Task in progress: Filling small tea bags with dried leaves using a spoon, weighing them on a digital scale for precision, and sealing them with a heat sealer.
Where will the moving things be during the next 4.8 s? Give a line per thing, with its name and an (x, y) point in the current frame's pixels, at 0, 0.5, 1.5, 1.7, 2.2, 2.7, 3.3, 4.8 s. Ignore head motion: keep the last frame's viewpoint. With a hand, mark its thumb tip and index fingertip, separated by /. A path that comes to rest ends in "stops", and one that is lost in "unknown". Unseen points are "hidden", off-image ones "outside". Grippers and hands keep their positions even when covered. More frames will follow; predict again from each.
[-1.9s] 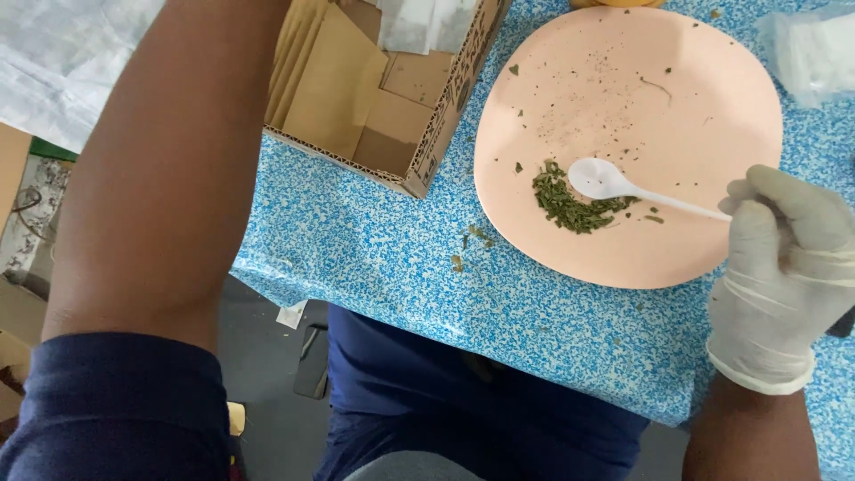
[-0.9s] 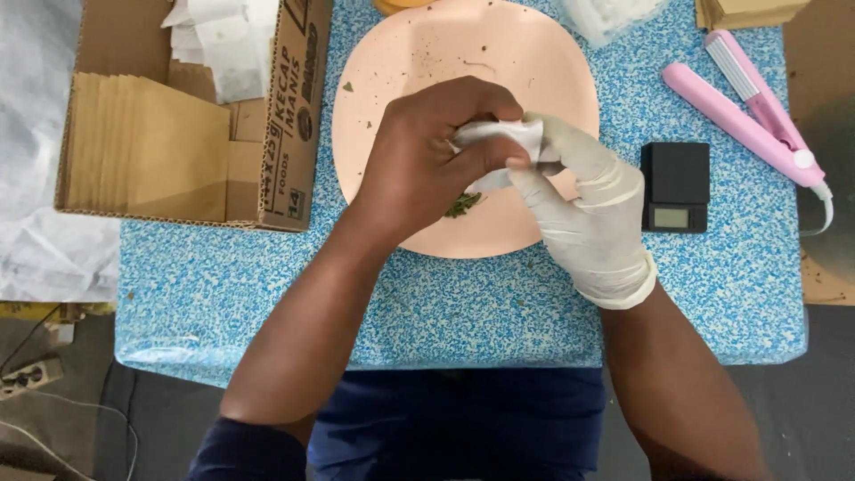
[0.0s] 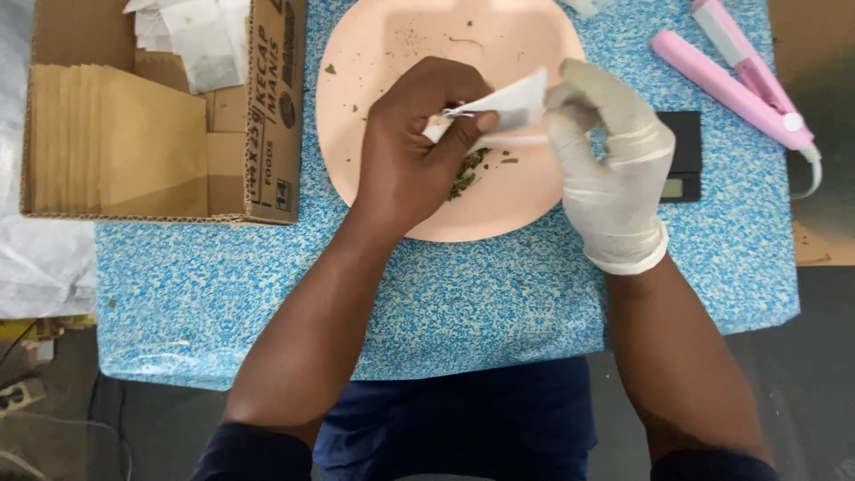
white tea bag with leaves: (508, 107) (499, 113) (496, 110) (495, 109) (508, 115) (508, 118) (512, 124) (704, 116)
left hand: (490, 109)/(488, 110) (491, 121)/(488, 111) (490, 117)/(484, 102) (489, 113)/(482, 108) (498, 121)/(493, 114) (502, 123)/(498, 111) (504, 126)/(498, 119) (507, 127)/(503, 100)
right hand: (556, 107)/(564, 72) (752, 167)/(733, 153) (745, 185)/(718, 170) (742, 184)/(718, 169) (749, 181)/(738, 162) (752, 183)/(747, 159) (771, 179)/(765, 155) (723, 124)/(763, 70)

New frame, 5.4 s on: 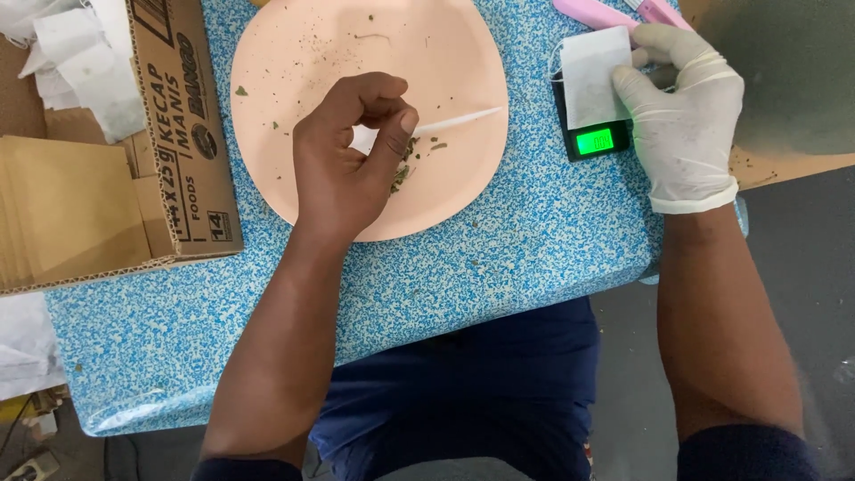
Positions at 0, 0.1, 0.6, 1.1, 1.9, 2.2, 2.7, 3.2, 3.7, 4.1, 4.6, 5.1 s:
white tea bag with leaves: (596, 77) (596, 80) (596, 80) (596, 80) (596, 80) (593, 81) (594, 75) (435, 116) (408, 102) stops
left hand: (407, 116)/(400, 89) (409, 116)/(401, 87) (409, 116)/(402, 89) (410, 116)/(403, 90) (412, 116)/(405, 92) (412, 117)/(405, 92) (420, 122)/(415, 95) (433, 145)/(420, 97) (392, 108)/(379, 91) stops
right hand: (620, 69)/(628, 29) (633, 66)/(632, 33) (654, 52)/(648, 37) (651, 55)/(645, 39) (640, 64)/(636, 45) (621, 69)/(628, 44) (631, 69)/(656, 27) (474, 124)/(483, 91) (644, 94)/(612, 61) (639, 96)/(596, 90) (627, 97)/(595, 91) (620, 97)/(596, 90)

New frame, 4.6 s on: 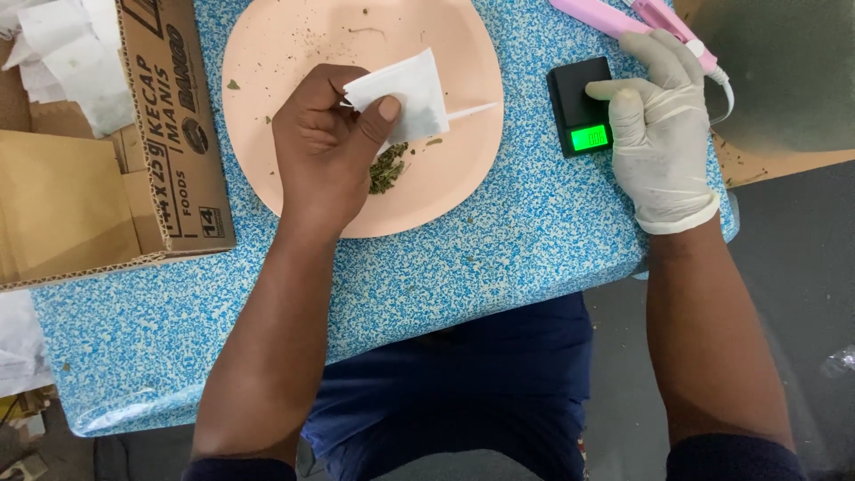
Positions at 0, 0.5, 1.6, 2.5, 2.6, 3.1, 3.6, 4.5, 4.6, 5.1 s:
white tea bag with leaves: (406, 99) (406, 98) (408, 98) (418, 105) (424, 111) (432, 115) (516, 72) (596, 75) (592, 78) (591, 81)
left hand: (391, 104)/(378, 87) (390, 103)/(379, 88) (391, 103)/(378, 85) (404, 111)/(388, 95) (409, 116)/(395, 98) (418, 121)/(408, 110) (421, 125)/(415, 90) stops
right hand: (622, 93)/(591, 87) (615, 93)/(592, 87) (673, 98)/(614, 121) (666, 81)/(640, 71) (587, 105)/(572, 85) (457, 138)/(452, 109) (529, 111)/(541, 66) (613, 96)/(627, 58) (609, 96)/(627, 58) (662, 57)/(644, 54)

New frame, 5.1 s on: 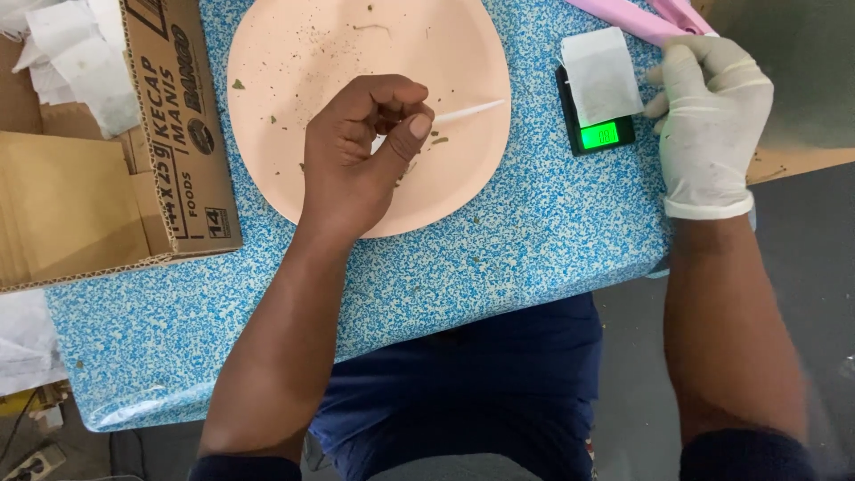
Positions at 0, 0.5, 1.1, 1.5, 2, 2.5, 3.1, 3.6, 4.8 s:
white plastic spoon: (442, 118) (442, 118) (442, 118) (442, 118) (442, 118) (442, 118) (442, 118) (442, 118) (448, 100)
white tea bag with leaves: (601, 76) (601, 76) (601, 76) (601, 76) (601, 76) (596, 76) (611, 45) (356, 59) (296, 72)
left hand: (421, 119)/(420, 95) (422, 118)/(421, 95) (422, 119)/(421, 96) (422, 120)/(421, 95) (422, 120)/(421, 96) (421, 120)/(420, 96) (381, 105)/(378, 70) (359, 89)/(349, 48) (266, 57)/(259, 31)
right hand: (675, 50)/(656, 47) (681, 50)/(660, 51) (683, 52)/(658, 54) (672, 55)/(657, 50) (652, 64)/(639, 61) (624, 74)/(632, 57) (639, 65)/(663, 29) (410, 70)/(409, 31) (436, 97)/(441, 100)

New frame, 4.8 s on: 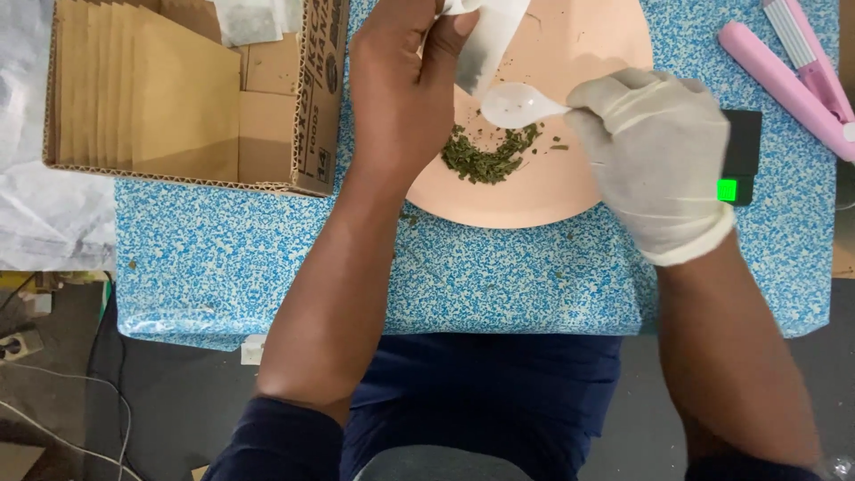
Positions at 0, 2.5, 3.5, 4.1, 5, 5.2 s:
white plastic spoon: (554, 107) (533, 140) (533, 93) (513, 138) (571, 132) (581, 133)
white tea bag with leaves: (490, 37) (484, 53) (481, 55) (480, 55) (487, 51) (491, 52)
left hand: (460, 13)/outside (467, 19)/outside (462, 15)/outside (461, 15)/outside (467, 30)/(471, 28) (471, 34)/outside
right hand: (577, 102)/(579, 107) (561, 137)/(542, 146) (599, 105)/(577, 110) (524, 126)/(510, 138) (602, 127)/(579, 122) (611, 137)/(589, 129)

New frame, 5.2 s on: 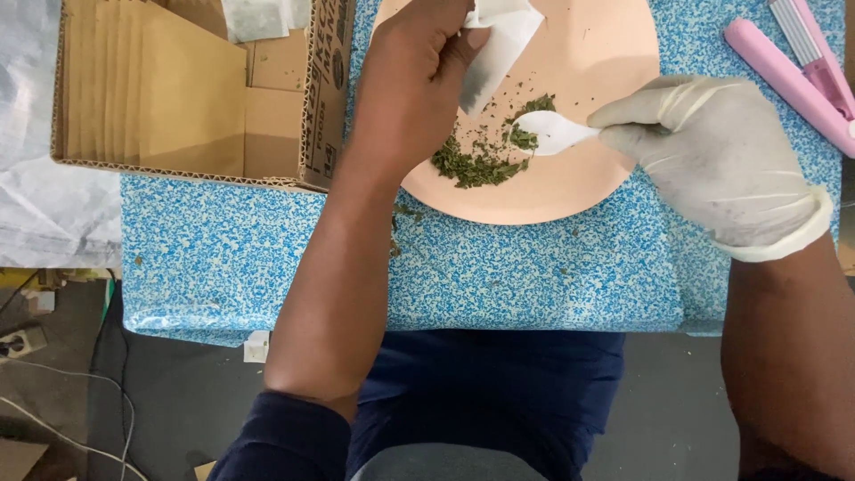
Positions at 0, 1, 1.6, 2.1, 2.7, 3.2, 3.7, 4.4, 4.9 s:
white plastic spoon: (584, 132) (634, 73) (625, 81) (627, 62) (630, 47) (636, 35) outside (581, 106) hidden
white tea bag with leaves: (497, 49) (530, 138) (530, 135) (542, 122) (538, 91) (541, 80) (533, 63) (548, 73) (563, 67)
left hand: (477, 32)/outside (520, 106)/(504, 134) (532, 100)/(519, 135) (537, 83)/(529, 118) (527, 57)/(549, 74) (524, 55)/(544, 57) (507, 37)/(535, 35) (511, 31)/(538, 34) (534, 51)/(544, 35)
right hand: (616, 135)/(593, 127) (664, 58)/(647, 48) (654, 72)/(643, 60) (650, 56)/(676, 91) (659, 36)/(673, 78) (673, 17)/(711, 89) (757, 18)/outside (601, 61)/(587, 52) (605, 72)/(600, 64)

